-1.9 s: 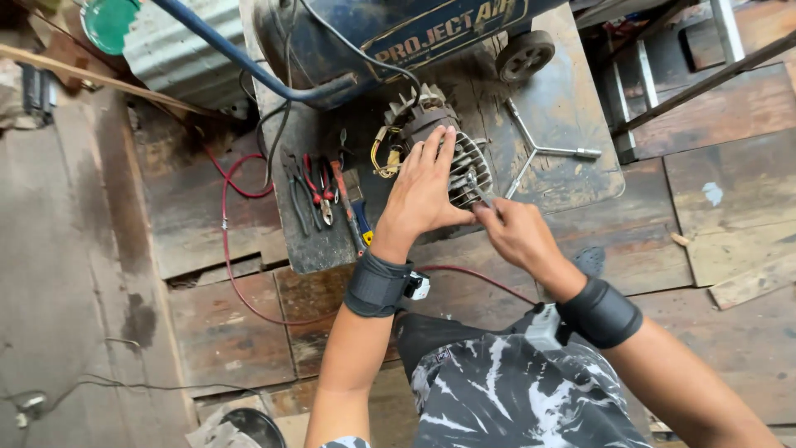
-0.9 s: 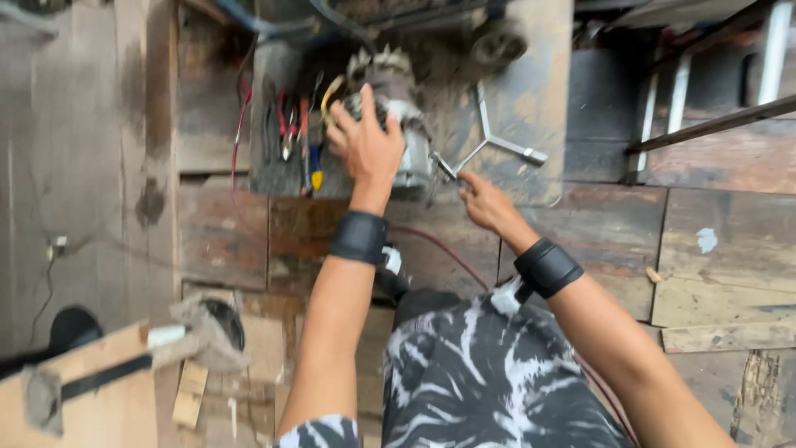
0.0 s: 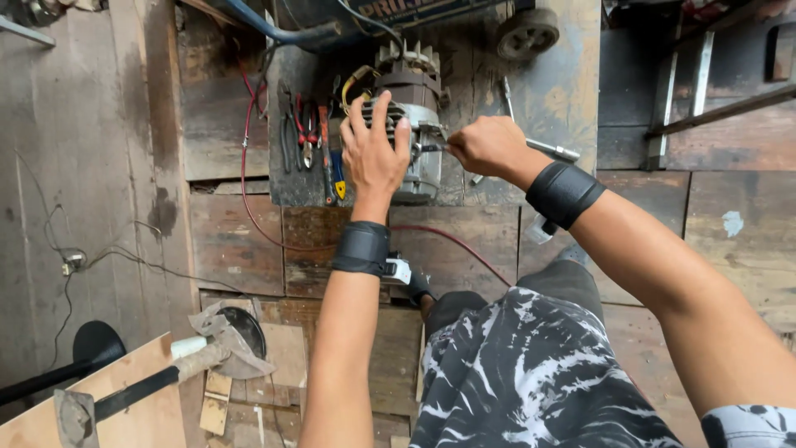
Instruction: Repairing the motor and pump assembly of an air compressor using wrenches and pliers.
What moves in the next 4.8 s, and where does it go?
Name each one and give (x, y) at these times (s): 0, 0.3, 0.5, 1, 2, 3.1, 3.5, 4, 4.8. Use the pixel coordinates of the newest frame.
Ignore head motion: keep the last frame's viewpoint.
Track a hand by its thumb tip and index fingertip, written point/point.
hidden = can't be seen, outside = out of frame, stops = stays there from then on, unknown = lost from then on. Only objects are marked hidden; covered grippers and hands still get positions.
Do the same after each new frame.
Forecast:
silver combination wrench: (445, 148) (441, 154) (440, 166) (422, 178) (423, 180) (432, 175) (443, 160) (445, 153) (537, 119)
left hand: (403, 123)/(385, 94) (402, 125)/(384, 97) (403, 124)/(385, 97) (403, 127)/(384, 99) (399, 130)/(380, 103) (400, 129)/(381, 101) (402, 127)/(382, 98) (403, 126)/(383, 97) (398, 136)/(377, 109)
right hand: (447, 149)/(456, 151) (443, 155)/(448, 155) (445, 170)/(449, 173) (422, 189)/(425, 194) (427, 188)/(430, 197) (436, 179)/(443, 190) (444, 163)/(456, 167) (447, 157)/(468, 161) (541, 132)/(550, 131)

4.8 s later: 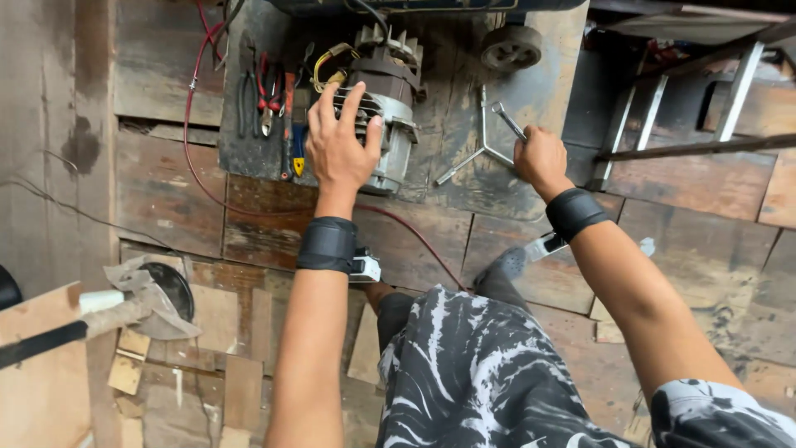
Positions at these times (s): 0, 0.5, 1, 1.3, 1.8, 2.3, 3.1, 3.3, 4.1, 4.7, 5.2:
finned compressor motor and pump assembly: (382, 112) (385, 112) (399, 91) (414, 91) (402, 114) (400, 147) (401, 126) (401, 126) (357, 104) (344, 103) (341, 126)
silver combination wrench: (516, 128) (523, 113) (555, 113) stops
Y-shaped socket wrench: (484, 148) (484, 148) (507, 142) (463, 133) (426, 146) (428, 175) (437, 150) (425, 137) (439, 103) (428, 93) (429, 140)
left hand: (377, 120)/(360, 84) (381, 122)/(365, 88) (385, 101)/(375, 68) (390, 96)/(387, 69) (362, 141)/(366, 108) (396, 214)/(392, 196) (398, 199)/(396, 201) (399, 199)/(395, 188) (403, 167)/(350, 74) (395, 149)/(345, 81) (407, 156)/(349, 98)
right hand: (517, 143)/(524, 144) (504, 149)/(513, 139) (516, 152)/(525, 145) (486, 142)/(489, 128) (441, 142)/(427, 128) (442, 159)/(424, 156) (453, 120)/(457, 111) (430, 106)/(424, 114) (436, 92)/(439, 114) (431, 125)/(458, 127) (441, 131)/(445, 129)

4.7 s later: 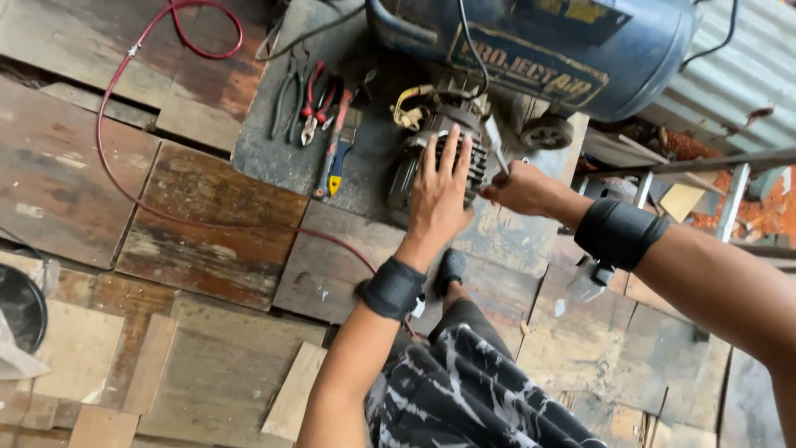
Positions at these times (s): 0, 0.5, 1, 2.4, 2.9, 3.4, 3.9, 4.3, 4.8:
finned compressor motor and pump assembly: (442, 152) (434, 171) (441, 179) (442, 173) (442, 173) (449, 168) (473, 156) (473, 159) (461, 168)
Y-shaped socket wrench: (504, 168) (487, 202) (497, 178) (506, 170) (510, 164) (521, 167) (509, 179) (502, 152) (495, 204)
left hand: (467, 204)/(464, 136) (478, 213)/(453, 150) (464, 218)/(459, 155) (501, 216)/(502, 179) (501, 198)/(498, 179) (469, 201)/(461, 148) (473, 201)/(468, 142) (468, 199)/(466, 142) (457, 202)/(460, 147)
right hand: (483, 192)/(499, 200) (488, 200)/(488, 199) (482, 181)/(493, 179) (475, 182)/(478, 167) (510, 161)/(521, 172) (516, 152)/(510, 175) (501, 182)/(504, 177) (496, 167)/(504, 168) (492, 204)/(496, 203)

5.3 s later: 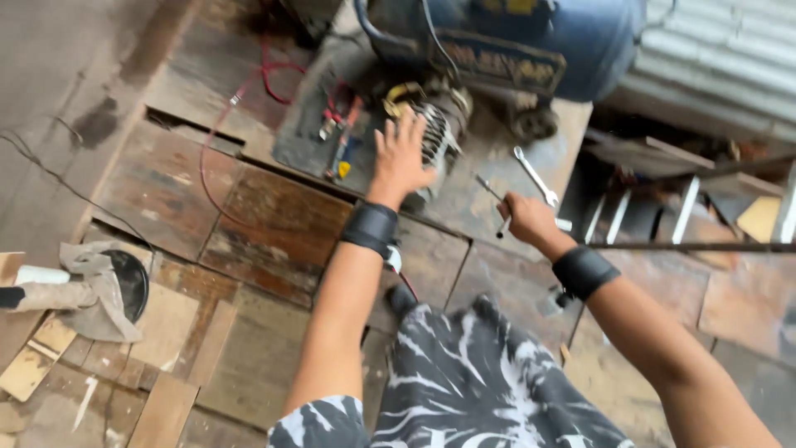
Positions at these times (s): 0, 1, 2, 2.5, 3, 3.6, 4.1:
finned compressor motor and pump assembly: (432, 134) (435, 148) (355, 131) stops
Y-shaped socket wrench: (512, 208) (491, 202) (488, 205) (488, 205) (488, 205) (498, 218) (372, 85)
left hand: (433, 171)/(420, 113) (405, 192)/(409, 122) (398, 164)/(409, 140) (410, 149)/(409, 147) (398, 166)/(396, 164) (386, 146)/(384, 143) (394, 69)/(425, 56)
right hand: (499, 204)/(510, 207) (494, 201)/(487, 190) (460, 159)/(461, 152) (498, 219)/(499, 215) (518, 244)/(518, 238) (530, 246)/(536, 243) (448, 150)/(450, 152)

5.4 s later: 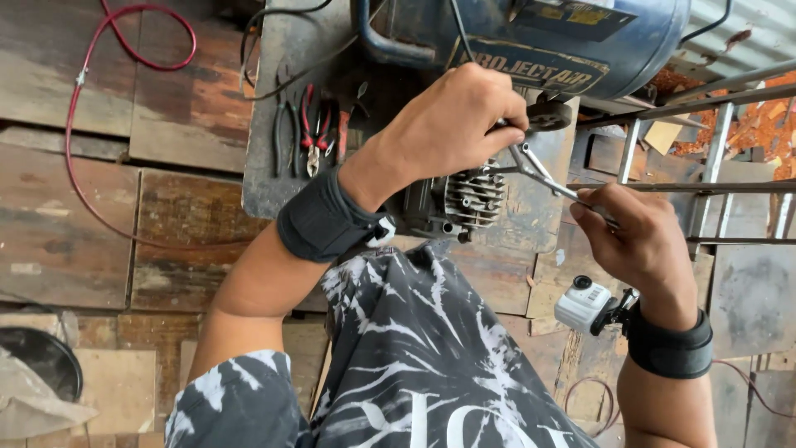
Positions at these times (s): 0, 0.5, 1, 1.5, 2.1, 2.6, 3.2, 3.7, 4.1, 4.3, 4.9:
Y-shaped socket wrench: (522, 168) (531, 144) (548, 169) (592, 145) (605, 153) (546, 162) (539, 164) (534, 157) (533, 164) (538, 172) (552, 170)
left hand: (525, 136)/(523, 127) (617, 167)/(619, 165) (539, 112)/(561, 81) (504, 98)/(489, 84) (491, 104)/(504, 84) (466, 166)/(477, 153) (472, 174)/(488, 166) (480, 178)/(482, 168) (503, 174)/(538, 111) (522, 129)/(564, 66) (522, 153)/(493, 147)
right hand: (575, 208)/(587, 206) (537, 187)/(540, 167) (492, 172)/(493, 170) (583, 156)/(597, 171) (597, 182)/(595, 173) (576, 181)/(583, 188) (571, 180)/(580, 185) (568, 174)/(574, 180) (566, 179)/(571, 179) (568, 184)/(569, 181) (722, 180)/(709, 157)

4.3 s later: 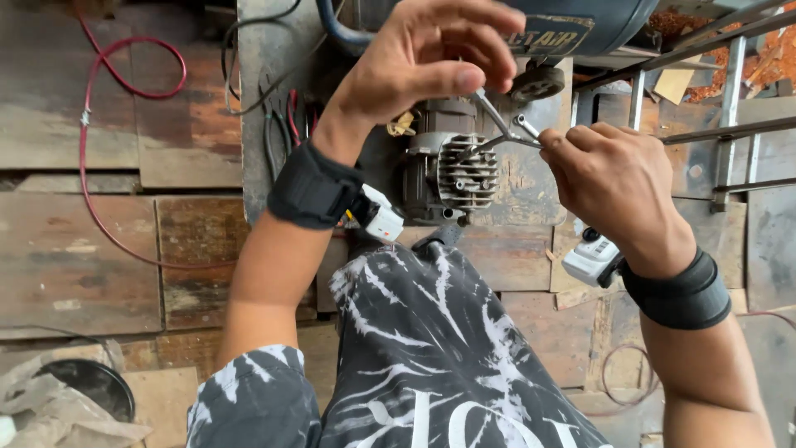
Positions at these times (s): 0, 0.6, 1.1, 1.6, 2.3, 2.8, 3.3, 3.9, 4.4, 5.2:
silver combination wrench: (531, 131) (531, 131) (529, 126) (515, 128) (532, 180) outside (706, 187) (623, 146) (703, 122) (656, 78)
Y-shaped socket wrench: (507, 137) (514, 134) (535, 133) (539, 129) (517, 136) (518, 126) (509, 124) (510, 124) (501, 114) (498, 102)
left hand: (483, 95)/(518, 23) (494, 122)/(465, 119) (487, 129)/(473, 125) (503, 126)/(485, 125) (479, 125)/(461, 132) (478, 123)/(463, 126) (463, 117)/(460, 120) (460, 111)/(454, 115) (458, 116)/(455, 116) (447, 124)/(449, 120)
right hand: (548, 147)/(549, 144) (707, 119)/(692, 98) (546, 145)/(549, 135) (524, 146)/(529, 143) (525, 190)/(527, 196) (732, 234)/(712, 227) (560, 188)/(555, 189) (585, 186)/(573, 186) (594, 175)/(576, 178) (599, 141)/(587, 153)

